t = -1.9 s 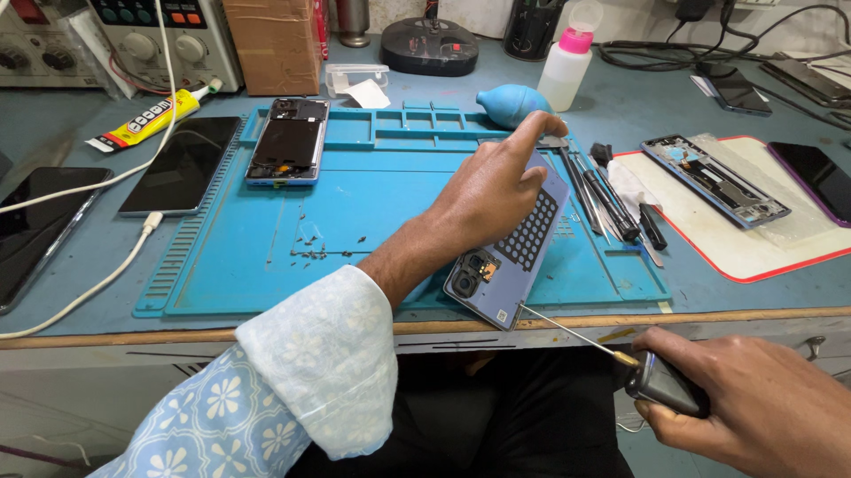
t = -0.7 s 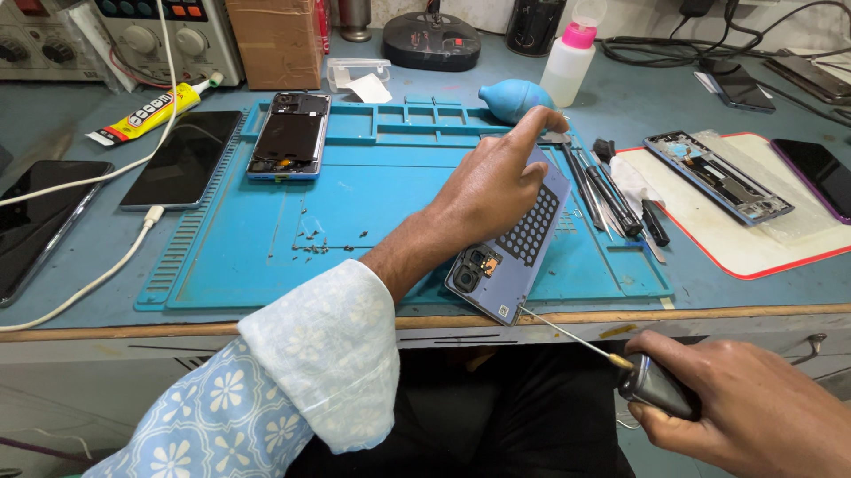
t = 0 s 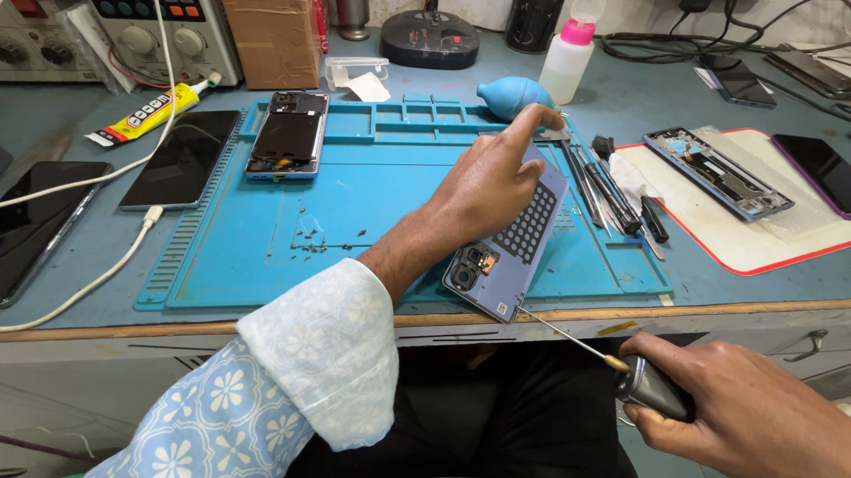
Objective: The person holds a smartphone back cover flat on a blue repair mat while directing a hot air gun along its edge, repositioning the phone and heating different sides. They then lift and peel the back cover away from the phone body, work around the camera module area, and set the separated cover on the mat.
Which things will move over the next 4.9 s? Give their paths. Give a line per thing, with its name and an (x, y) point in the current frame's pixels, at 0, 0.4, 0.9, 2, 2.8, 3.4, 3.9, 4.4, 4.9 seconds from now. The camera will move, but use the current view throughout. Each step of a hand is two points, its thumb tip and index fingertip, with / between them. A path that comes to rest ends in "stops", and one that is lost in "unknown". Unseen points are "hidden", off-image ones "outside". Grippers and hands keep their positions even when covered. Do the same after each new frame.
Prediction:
dark rotary tool with thin metal tip: (664, 390) (663, 392) (660, 402) (669, 376) (665, 388) (683, 366) stops
right hand: (641, 415)/(630, 361) (643, 416)/(631, 361) (641, 427)/(625, 367) (635, 395)/(642, 347) (645, 410)/(637, 354) (653, 391)/(652, 341) (655, 390)/(648, 335) (661, 389)/(664, 344) (657, 388)/(655, 338)

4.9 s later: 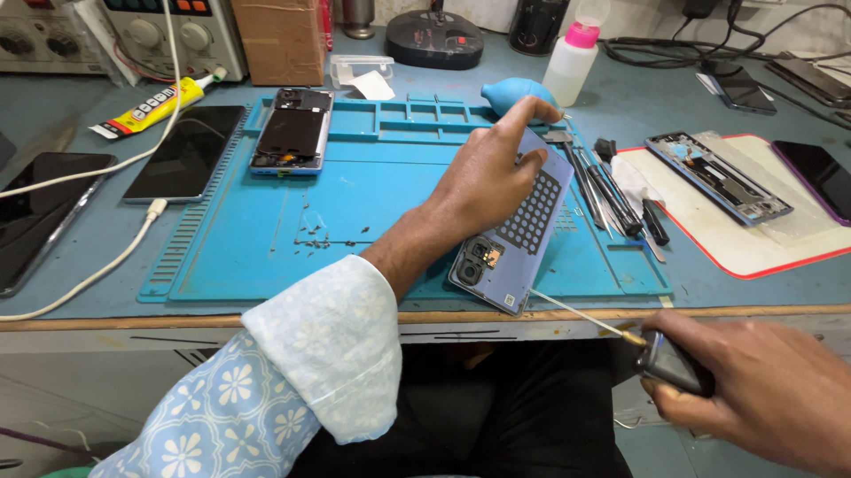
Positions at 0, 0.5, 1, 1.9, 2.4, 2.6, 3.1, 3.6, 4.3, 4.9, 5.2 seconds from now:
blue phone back cover: (519, 222) (516, 221) (516, 222) (515, 221) (515, 221) (515, 222) (512, 223) (514, 217) (469, 210) (465, 215) (465, 215)
dark rotary tool with thin metal tip: (681, 368) (681, 362) (683, 364) (678, 372) (677, 374) (674, 377) (672, 380) (671, 377) (642, 393) (633, 396) (629, 397)
left hand: (538, 154)/(553, 116) (537, 155)/(551, 116) (536, 155)/(550, 117) (534, 155)/(549, 119) (534, 154)/(550, 117) (531, 155)/(547, 119) (531, 153)/(544, 117) (534, 143)/(541, 96) (415, 122)/(429, 82) (448, 157)/(496, 161) (431, 151)/(499, 162)
right hand: (654, 390)/(653, 340) (655, 386)/(660, 345) (653, 386)/(647, 336) (651, 392)/(650, 347) (655, 394)/(642, 339) (650, 397)/(641, 342) (649, 401)/(635, 343) (644, 397)/(638, 339) (616, 414)/(619, 374) (609, 417)/(616, 381) (608, 418)/(618, 386)

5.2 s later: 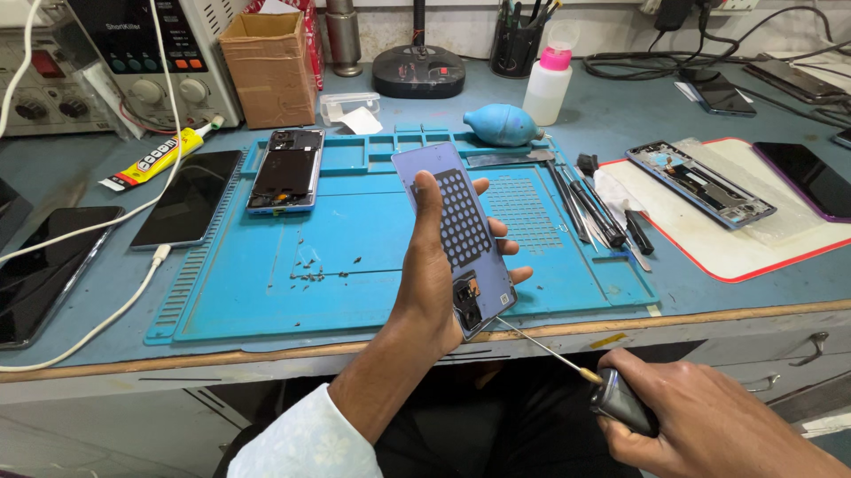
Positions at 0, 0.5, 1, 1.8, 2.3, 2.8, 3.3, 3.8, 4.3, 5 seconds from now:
blue phone back cover: (456, 238) (456, 236) (457, 235) (460, 235) (464, 236) (431, 240) (439, 238) (439, 234) (436, 235) (424, 240)
dark rotary tool with thin metal tip: (632, 408) (621, 411) (618, 411) (637, 401) (666, 339) (543, 243) (598, 265) stops
left hand: (417, 180)/(486, 184) (399, 185)/(486, 185) (398, 183)/(487, 182) (383, 185)/(488, 176) (383, 186)/(489, 172) (343, 220)/(442, 171) (355, 216)/(458, 170) (359, 211)/(458, 169) (362, 216)/(462, 168) (338, 233)/(439, 168)
right hand: (618, 430)/(626, 396) (607, 433)/(617, 399) (606, 437)/(609, 397) (607, 418)/(620, 380) (628, 343)/(649, 283) (517, 253)/(534, 219) (516, 281)/(517, 274) (526, 256)/(517, 251) (507, 289)/(526, 275) (505, 259)/(492, 266)

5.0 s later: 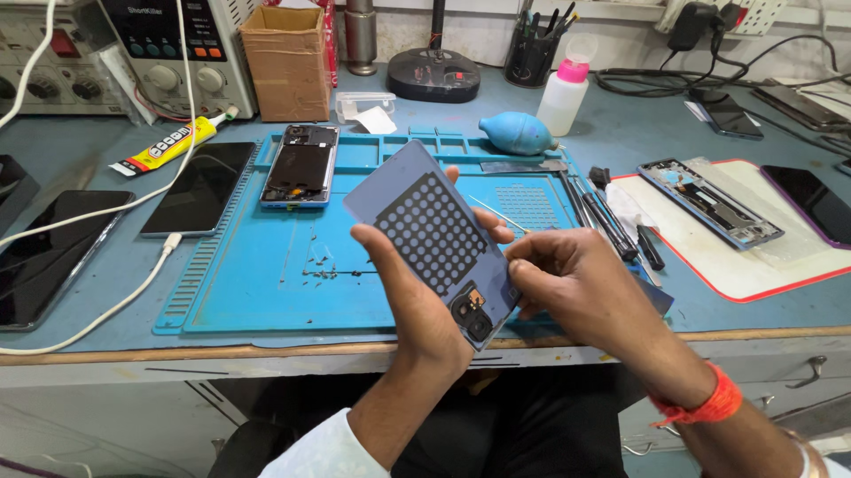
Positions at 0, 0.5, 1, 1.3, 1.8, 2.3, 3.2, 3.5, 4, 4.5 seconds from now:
blue phone back cover: (436, 243) (432, 243) (408, 230) (416, 227) (408, 219) (403, 222) (397, 214) (406, 219) (409, 219) (403, 213)
left hand: (352, 231)/(454, 171) (348, 239)/(445, 172) (321, 224)/(424, 158) (341, 218)/(436, 161) (321, 194)/(424, 152) (318, 195)/(422, 154) (306, 187)/(418, 147) (322, 195)/(437, 150) (312, 190)/(433, 147) (327, 207)/(406, 139)
right hand: (513, 267)/(499, 272) (505, 267)/(484, 272) (501, 256)/(481, 265) (487, 267)/(474, 272) (485, 261)/(467, 255) (482, 265)/(465, 260) (491, 262)/(472, 260) (491, 268)/(481, 276) (496, 249)/(496, 280) (463, 316)/(460, 280)

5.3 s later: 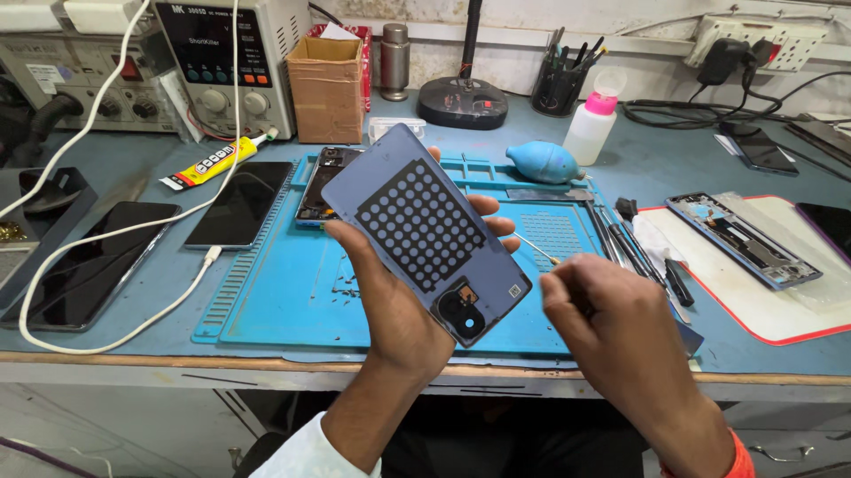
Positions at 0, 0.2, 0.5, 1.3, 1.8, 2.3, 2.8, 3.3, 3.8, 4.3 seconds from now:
blue phone back cover: (427, 234) (427, 232) (424, 234) (422, 232) (454, 245) (464, 252) (497, 252) (411, 225) (423, 217) (602, 235)
left hand: (324, 230)/(432, 152) (322, 228)/(430, 152) (321, 236)/(429, 162) (324, 234)/(436, 171) (395, 277)/(498, 216) (419, 294)/(503, 223) (462, 337)/(509, 199) (333, 232)/(444, 179) (411, 206)/(453, 165) (471, 262)/(444, 173)
right hand: (549, 290)/(560, 292) (540, 287)/(550, 259) (461, 391)/(465, 311) (509, 335)/(516, 310) (493, 310)/(492, 283) (498, 308)/(495, 280) (473, 321)/(512, 309) (558, 272)/(556, 264) (493, 290)/(518, 216) (601, 252)/(590, 231)

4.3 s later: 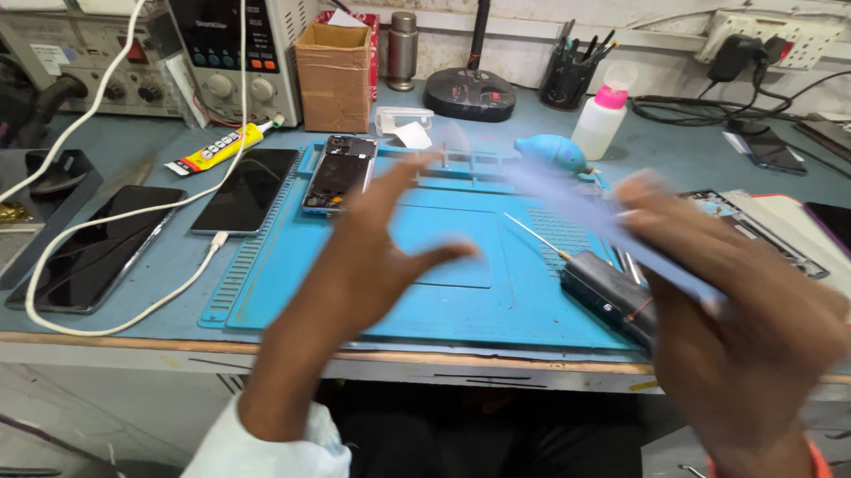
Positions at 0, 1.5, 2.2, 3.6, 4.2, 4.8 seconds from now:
blue phone back cover: (612, 228) (552, 232) (500, 253) (478, 239) (522, 205) (509, 260)
left hand: (479, 253)/(453, 162) (460, 213)/(463, 223) (443, 233)/(448, 184) (427, 196)/(430, 169) (435, 199)/(374, 105) (487, 218)/(484, 211)
right hand: (610, 245)/(600, 223) (623, 257)/(600, 237) (582, 253)/(570, 221) (548, 279)/(524, 276) (595, 225)/(587, 214) (533, 245)/(540, 217)

